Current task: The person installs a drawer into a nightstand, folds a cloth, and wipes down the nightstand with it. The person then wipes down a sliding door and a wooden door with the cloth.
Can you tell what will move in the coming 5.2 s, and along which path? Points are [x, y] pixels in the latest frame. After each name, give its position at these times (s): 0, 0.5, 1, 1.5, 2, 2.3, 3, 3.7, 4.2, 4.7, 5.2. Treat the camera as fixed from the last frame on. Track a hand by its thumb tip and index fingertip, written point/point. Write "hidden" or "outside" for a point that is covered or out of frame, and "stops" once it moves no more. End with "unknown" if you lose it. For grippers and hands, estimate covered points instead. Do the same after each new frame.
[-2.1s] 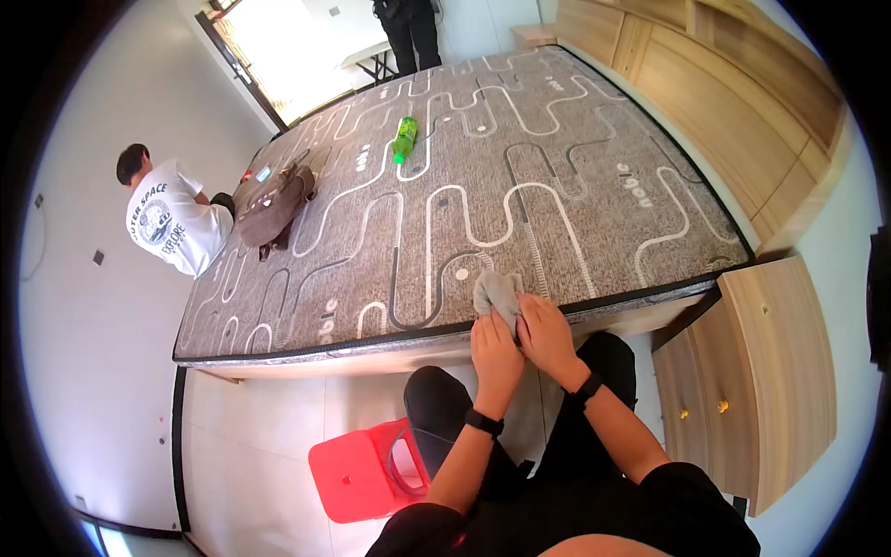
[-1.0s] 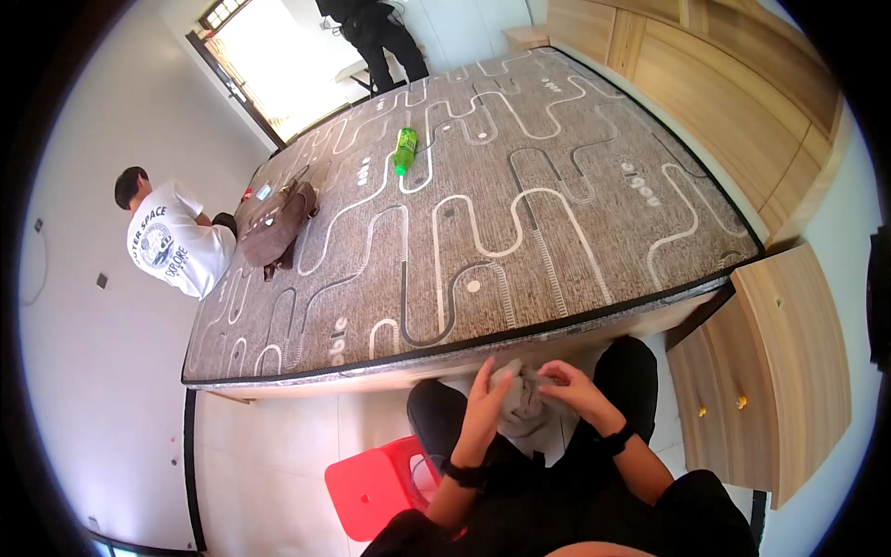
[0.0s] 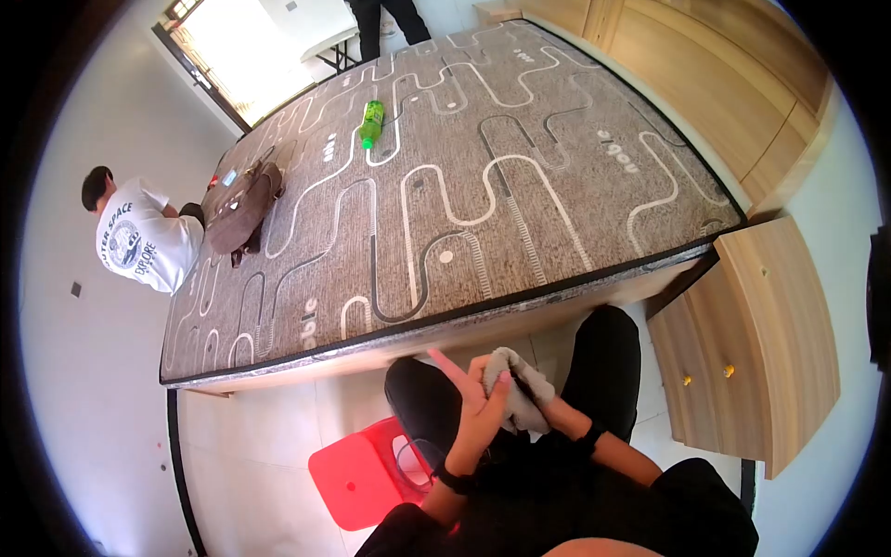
gray cloth: [518, 389] [504, 389] [511, 403] [505, 406] [505, 408] [512, 387] [444, 176] [476, 321] [447, 301] [409, 317] [578, 272]
left hand: [503, 369]/[431, 345] [465, 372]/[455, 338] [493, 399]/[500, 384] [485, 411]/[500, 399] [479, 396]/[474, 380] [481, 405]/[472, 385] [398, 240]/[394, 221] [435, 323]/[422, 304] [431, 319]/[414, 297] [398, 325]/[380, 310] [586, 294]/[571, 263]
right hand: [521, 369]/[502, 367] [532, 369]/[533, 338] [521, 384]/[504, 364] [511, 392]/[505, 361] [522, 408]/[510, 398] [542, 393]/[538, 368] [508, 217]/[527, 168] [523, 309]/[517, 289] [440, 319]/[439, 291] [416, 334]/[411, 305] [596, 297]/[599, 262]

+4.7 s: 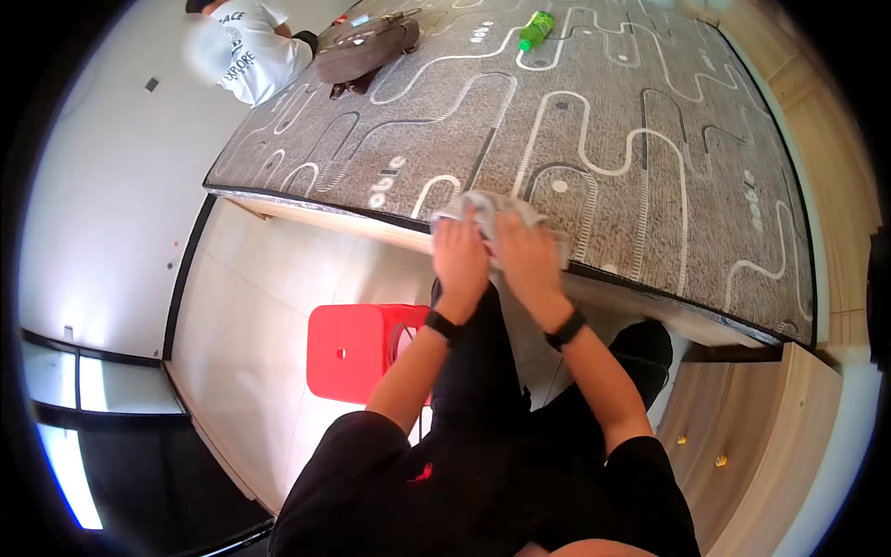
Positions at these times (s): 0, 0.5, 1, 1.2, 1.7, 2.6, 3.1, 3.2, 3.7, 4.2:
gray cloth: [494, 223] [671, 281] [525, 237] [445, 215] [489, 234] [658, 280] [568, 256] [509, 242] [495, 242] [644, 314]
left hand: [479, 225]/[469, 201] [666, 306]/[672, 269] [515, 261]/[512, 224] [439, 238]/[429, 202] [471, 256]/[467, 226] [639, 298]/[671, 281] [540, 265]/[564, 243] [489, 251]/[510, 230] [483, 257]/[498, 225] [621, 331]/[642, 301]
right hand: [492, 243]/[503, 212] [670, 314]/[693, 285] [529, 258]/[537, 226] [455, 223]/[454, 206] [519, 255]/[506, 226] [659, 309]/[674, 285] [560, 276]/[570, 249] [511, 254]/[516, 237] [509, 264]/[515, 237] [647, 343]/[667, 316]

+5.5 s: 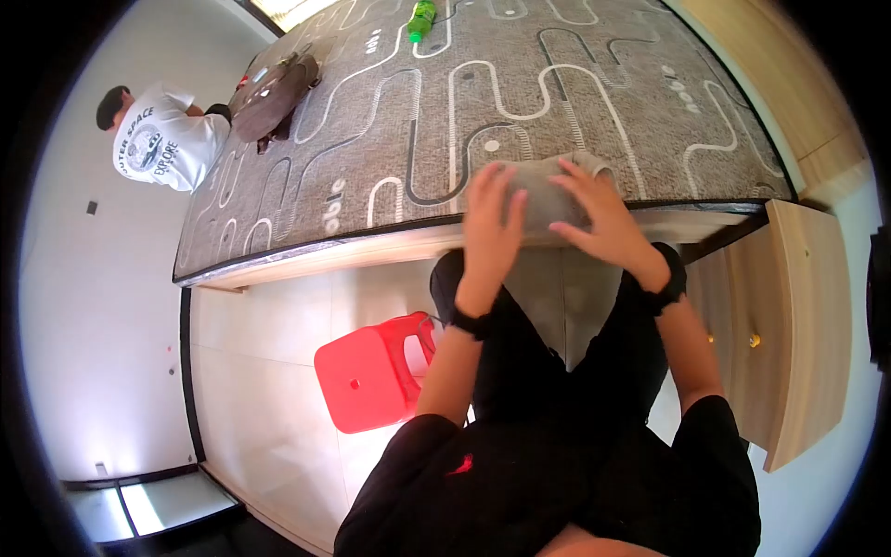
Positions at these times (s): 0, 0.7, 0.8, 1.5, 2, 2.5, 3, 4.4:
gray cloth: [543, 195] [549, 203] [550, 203] [556, 243] [538, 252] [536, 246] [528, 237] [478, 196]
left hand: [537, 208]/[528, 184] [542, 215]/[531, 196] [543, 216]/[531, 198] [547, 259]/[532, 242] [537, 275]/[521, 256] [484, 245]/[483, 238] [496, 240]/[485, 223] [465, 238]/[458, 200]
right hand: [564, 214]/[552, 188] [565, 214]/[555, 199] [562, 218]/[554, 206] [554, 255]/[550, 247] [547, 264]/[533, 252] [570, 257]/[555, 225] [582, 252]/[577, 241] [495, 219]/[480, 196]

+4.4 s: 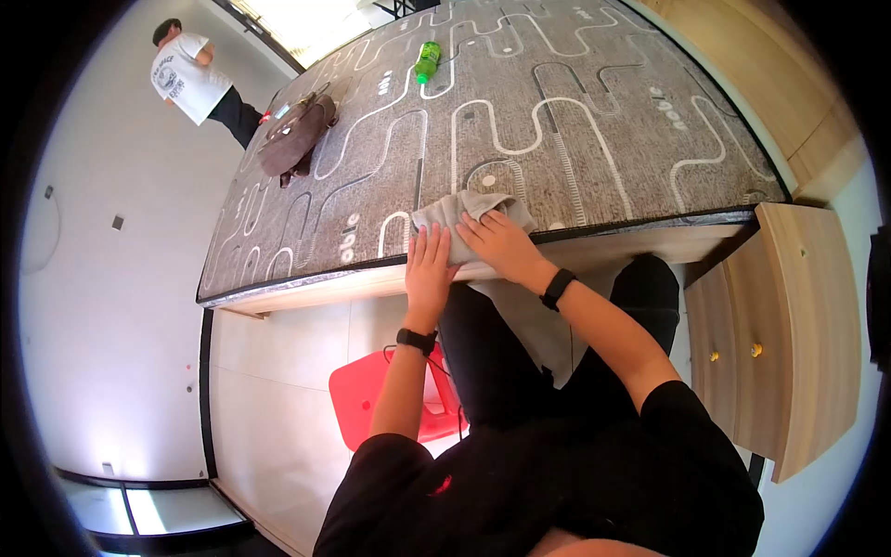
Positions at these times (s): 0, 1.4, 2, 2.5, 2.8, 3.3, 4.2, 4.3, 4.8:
gray cloth: [464, 220] [497, 223] [505, 226] [601, 238] [559, 239] [481, 228] [515, 221] [511, 224] [456, 228]
left hand: [455, 260]/[446, 225] [484, 260]/[484, 233] [495, 258]/[500, 231] [582, 278]/[597, 249] [534, 276]/[542, 240] [460, 256]/[450, 225] [490, 261]/[514, 221] [488, 258]/[513, 219] [414, 299]/[411, 241]
right hand: [479, 240]/[464, 220] [509, 240]/[503, 230] [526, 242]/[518, 227] [618, 271]/[610, 247] [565, 253]/[551, 228] [473, 242]/[451, 217] [560, 244]/[510, 210] [559, 245]/[508, 211] [481, 240]/[464, 194]

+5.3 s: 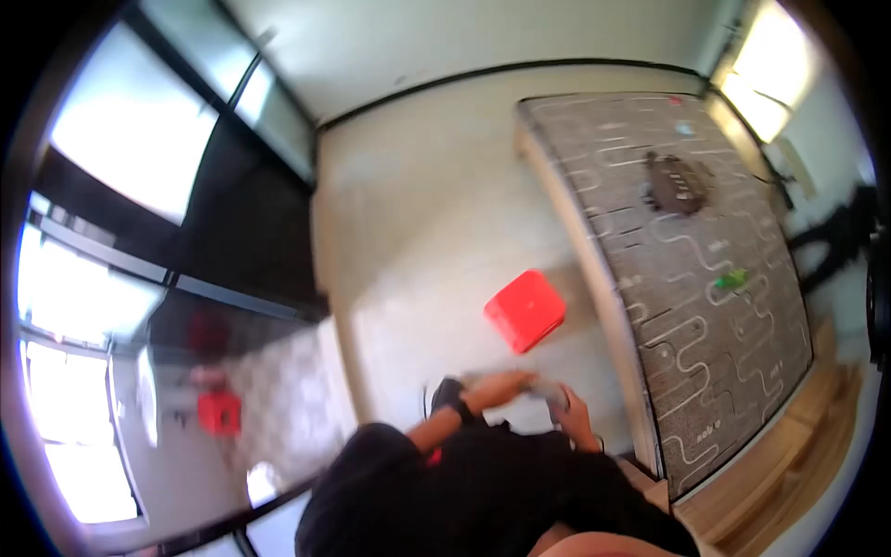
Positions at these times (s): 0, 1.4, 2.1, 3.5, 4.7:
gray cloth: [548, 394] [208, 304] [148, 280] [113, 403] hidden
left hand: [521, 371]/[533, 357] [196, 329]/[191, 319] [144, 285]/[139, 278] [115, 417]/[114, 417] [127, 401]/[119, 398]
right hand: [548, 386]/[555, 366] [211, 277]/[199, 276] [162, 293]/[149, 284] [112, 389]/[110, 386] [123, 401]/[121, 397]

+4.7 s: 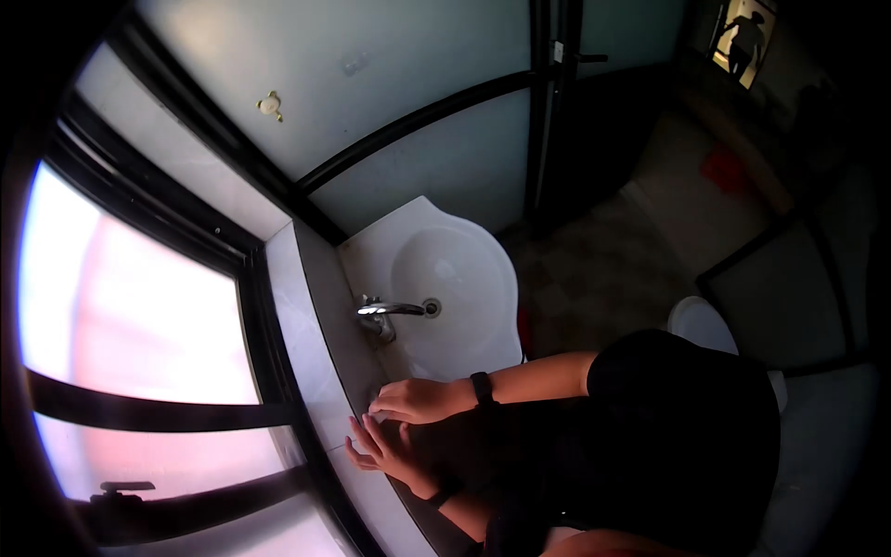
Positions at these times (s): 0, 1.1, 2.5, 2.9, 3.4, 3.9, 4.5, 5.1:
gray cloth: hidden [651, 110] [629, 37] [625, 46] [644, 32] [661, 41] [624, 23] [566, 9]
left hand: [404, 419]/[356, 424] [601, 110]/[606, 94] [621, 38]/[617, 32] [622, 49]/[620, 40] [634, 48]/[631, 40] [648, 41]/[644, 27] [618, 27]/[610, 23] [567, 10]/[559, 5]
right hand: [389, 421]/[377, 412] [667, 117]/[668, 105] [638, 47]/[636, 36] [631, 50]/[629, 47] [657, 24]/[656, 20] [669, 43]/[660, 33] [637, 25]/[628, 18] [575, 12]/[567, 12]

